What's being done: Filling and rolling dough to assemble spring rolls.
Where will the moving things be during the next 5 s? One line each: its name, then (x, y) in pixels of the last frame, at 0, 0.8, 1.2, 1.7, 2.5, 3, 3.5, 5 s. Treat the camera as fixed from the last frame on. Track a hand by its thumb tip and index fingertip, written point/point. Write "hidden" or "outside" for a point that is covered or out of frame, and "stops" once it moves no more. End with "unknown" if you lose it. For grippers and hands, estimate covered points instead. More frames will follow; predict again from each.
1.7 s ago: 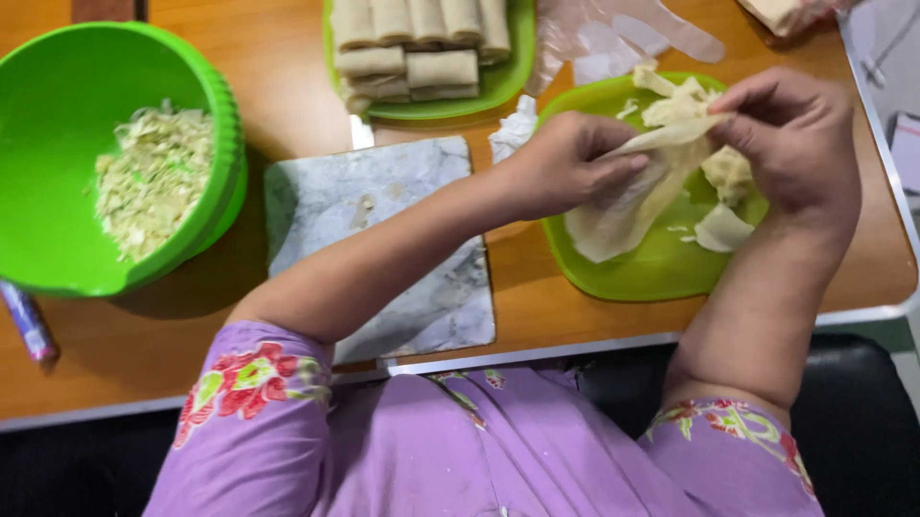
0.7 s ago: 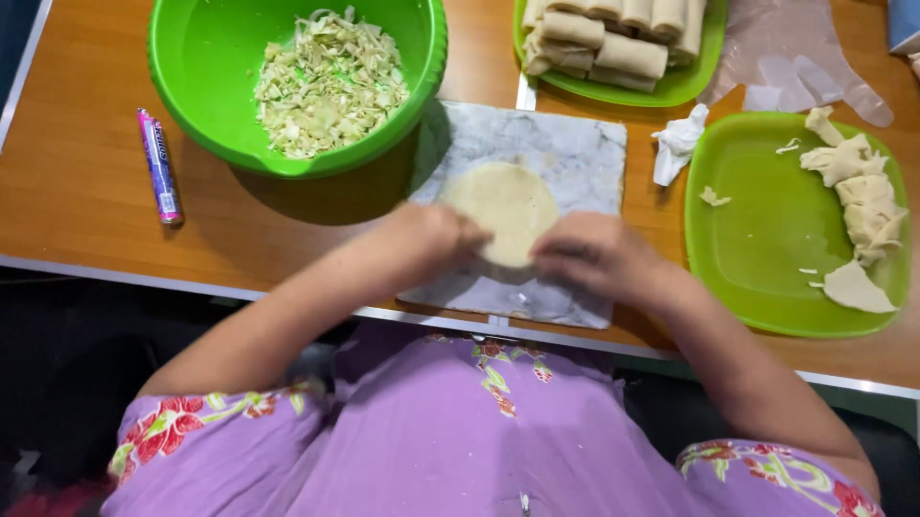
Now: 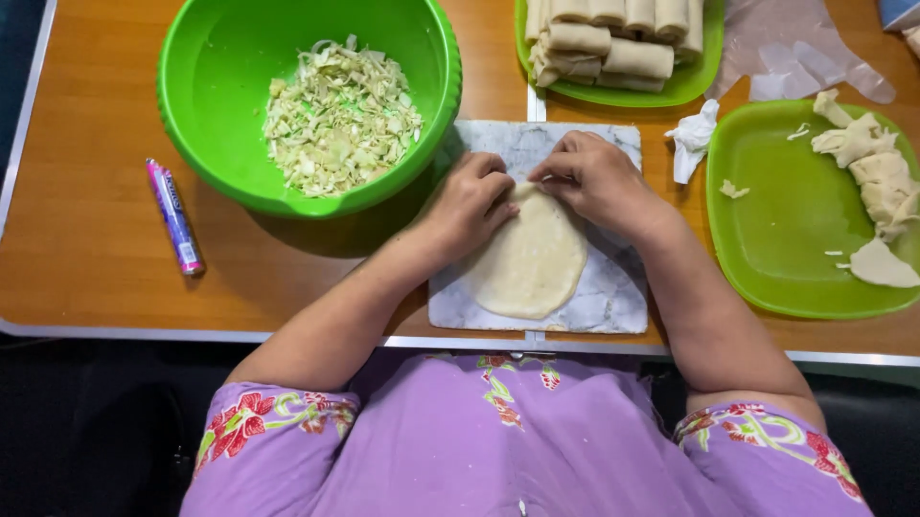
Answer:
round dough wrapper: (526, 253) (531, 234) stops
flat torn piece of dough wrapper: (881, 264) (881, 264) (881, 264) (881, 264) (881, 264) (870, 234) (880, 211) hidden
clump of dough scraps: (875, 165) (875, 165) (875, 165) (811, 114) (861, 143) (861, 147) (861, 147) (819, 136)
small dough scrap: (733, 190) (733, 190) (720, 180) (754, 175) (804, 167) (804, 167) (804, 167) hidden
left hand: (515, 210)/(507, 188) (504, 204)/(506, 168) (502, 200)/(505, 166) (504, 202)/(509, 167) (498, 200)/(503, 166) stops
right hand: (543, 190)/(535, 178) (758, 177)/(763, 164) (719, 185)/(720, 174) (800, 112)/(829, 113) (878, 143)/(879, 134) (840, 257)/(879, 224) (876, 223)/(885, 211) (832, 144)/(819, 136)

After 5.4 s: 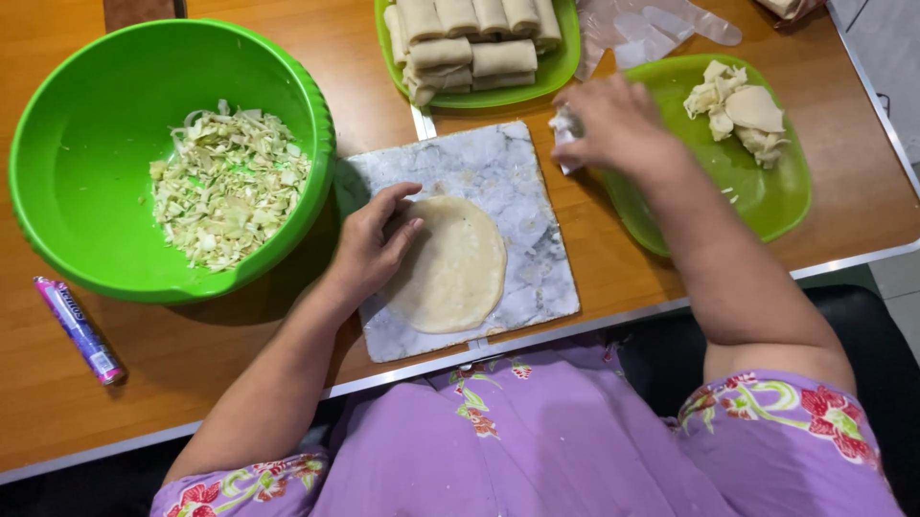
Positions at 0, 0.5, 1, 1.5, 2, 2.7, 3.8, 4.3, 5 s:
crumpled white tissue: (565, 134) (604, 113) (683, 136) (713, 132) (698, 42) (651, 184) (759, 162) (693, 185) (726, 172)
left hand: (419, 224)/(414, 189) (477, 202)/(472, 149) (655, 120)/(658, 122) (679, 130)/(659, 135) (622, 172)/(606, 106) (618, 160)/(590, 96) (614, 129)/(605, 139) (622, 147)/(609, 143) (623, 146)/(612, 143)
right hand: (556, 150)/(567, 97) (589, 105)/(595, 93) (673, 142)/(676, 126) (689, 140)/(707, 146) (707, 37)/(702, 24) (658, 189)/(655, 185) (754, 166)/(752, 151) (692, 183)/(694, 175) (729, 170)/(733, 155)

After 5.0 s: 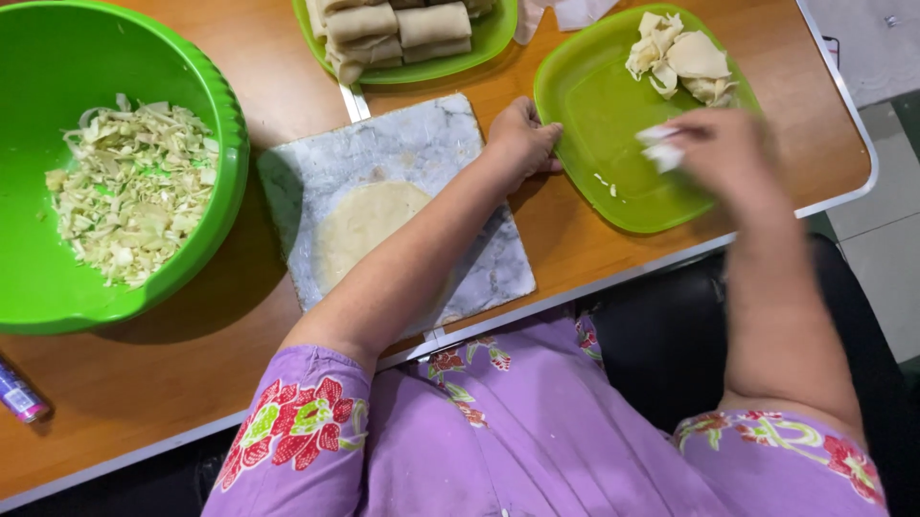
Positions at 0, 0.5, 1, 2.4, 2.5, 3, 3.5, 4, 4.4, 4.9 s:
crumpled white tissue: (660, 146) (657, 165) (605, 203) (581, 149) (580, 142) (584, 109) (577, 97) (567, 87) (628, 112) (618, 151)
right hand: (669, 145)/(673, 129) (659, 156)/(664, 145) (610, 206)/(602, 197) (593, 155)/(581, 146) (593, 145)/(586, 138) (583, 101)/(577, 90) (586, 117)/(579, 95) (589, 86)/(579, 86) (632, 130)/(631, 117) (630, 159)/(631, 148)

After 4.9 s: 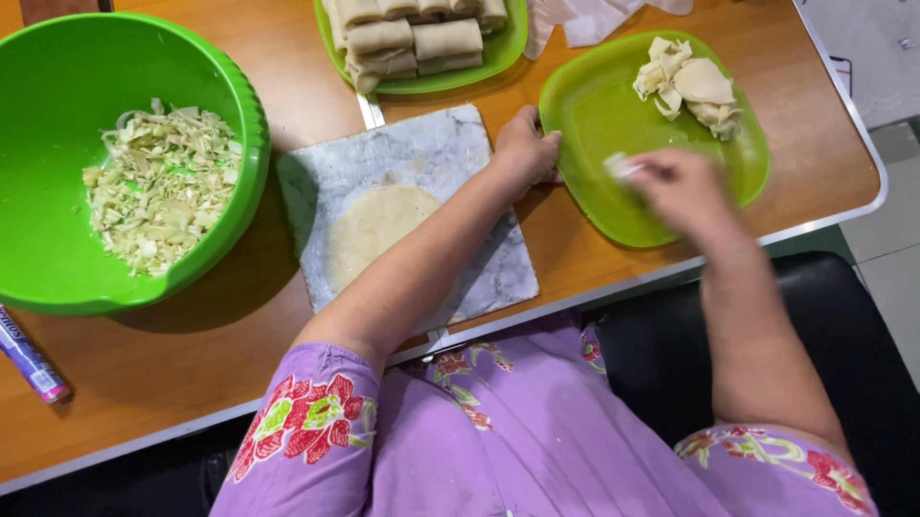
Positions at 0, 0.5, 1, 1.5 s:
crumpled white tissue: (621, 167) (629, 166) (602, 192) (591, 197)
right hand: (632, 174)/(633, 164) (640, 179)/(643, 166) (610, 205)/(609, 198) (601, 205)/(598, 194)

